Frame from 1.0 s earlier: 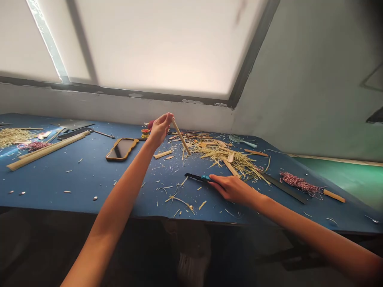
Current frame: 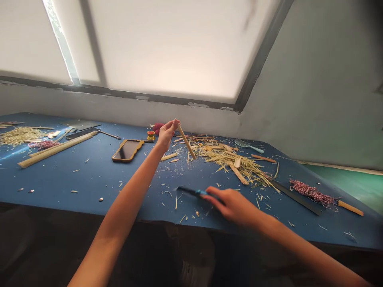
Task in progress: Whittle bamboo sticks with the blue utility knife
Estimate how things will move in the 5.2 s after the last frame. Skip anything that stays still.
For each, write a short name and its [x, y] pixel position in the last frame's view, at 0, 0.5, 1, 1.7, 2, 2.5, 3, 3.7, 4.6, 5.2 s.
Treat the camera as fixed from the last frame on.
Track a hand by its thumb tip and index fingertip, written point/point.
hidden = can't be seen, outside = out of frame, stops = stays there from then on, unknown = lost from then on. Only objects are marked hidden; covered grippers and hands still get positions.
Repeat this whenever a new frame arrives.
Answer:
short bamboo stick: [186, 141] [196, 159] [205, 146] [203, 142] [203, 143] [206, 140] stops
blue utility knife: [199, 194] [231, 140] [226, 144] [213, 156] [210, 155] [212, 153] stops
left hand: [178, 119]/[180, 123] [204, 140]/[205, 139] [208, 155]/[208, 159] [211, 149]/[199, 155] [205, 145]/[202, 154] [205, 141]/[199, 153] [205, 141]/[199, 153] [205, 141]/[205, 153] [206, 142]/[204, 152] [204, 142]/[199, 154]
right hand: [208, 200]/[204, 199] [234, 150]/[231, 146] [230, 150]/[226, 148] [214, 160]/[211, 149] [212, 161]/[210, 149] [213, 160]/[211, 148] [215, 159]/[212, 147] stops

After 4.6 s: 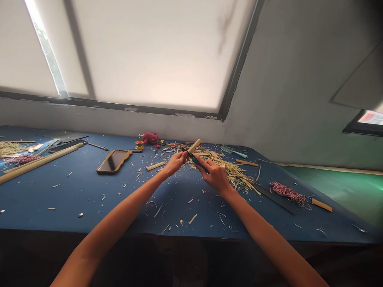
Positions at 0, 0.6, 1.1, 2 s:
blue utility knife: [196, 160] [195, 160] [200, 160] [205, 156]
left hand: [189, 150]/[189, 160] [188, 150]/[184, 162] [193, 153]/[191, 163] [189, 158]/[181, 163]
right hand: [198, 166]/[196, 155] [199, 165]/[198, 153] [202, 166]/[200, 154] [210, 162]/[208, 151]

